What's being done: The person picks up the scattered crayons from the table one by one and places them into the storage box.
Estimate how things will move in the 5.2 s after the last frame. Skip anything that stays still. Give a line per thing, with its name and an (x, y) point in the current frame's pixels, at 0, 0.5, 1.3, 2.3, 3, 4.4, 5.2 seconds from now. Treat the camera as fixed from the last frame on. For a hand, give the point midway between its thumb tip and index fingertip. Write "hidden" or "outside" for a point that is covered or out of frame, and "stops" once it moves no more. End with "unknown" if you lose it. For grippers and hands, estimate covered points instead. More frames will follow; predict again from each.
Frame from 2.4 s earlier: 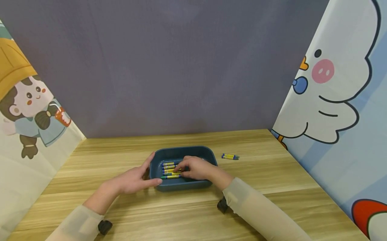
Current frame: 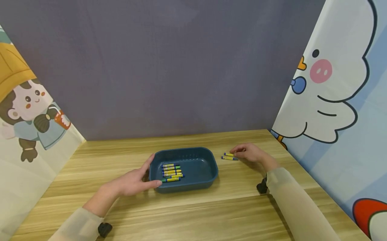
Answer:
yellow-wrapped crayon with teal tip: (230, 155) (228, 149) (197, 149) (180, 167) (181, 169) stops
yellow-wrapped crayon with blue tip: (229, 158) (229, 158) (229, 158) (229, 158) (229, 158) (229, 158) (225, 151)
right hand: (234, 154) (232, 150) (200, 150) (182, 168) (182, 167) (232, 158) (228, 152)

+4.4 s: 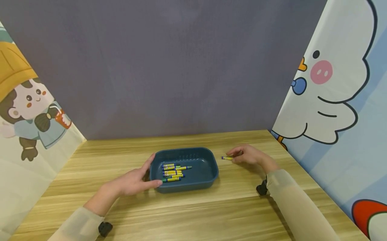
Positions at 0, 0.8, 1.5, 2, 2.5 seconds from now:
yellow-wrapped crayon with blue tip: (229, 159) (225, 151) (193, 154) (186, 168) (187, 168)
right hand: (232, 159) (228, 152) (195, 155) (188, 168) (189, 169)

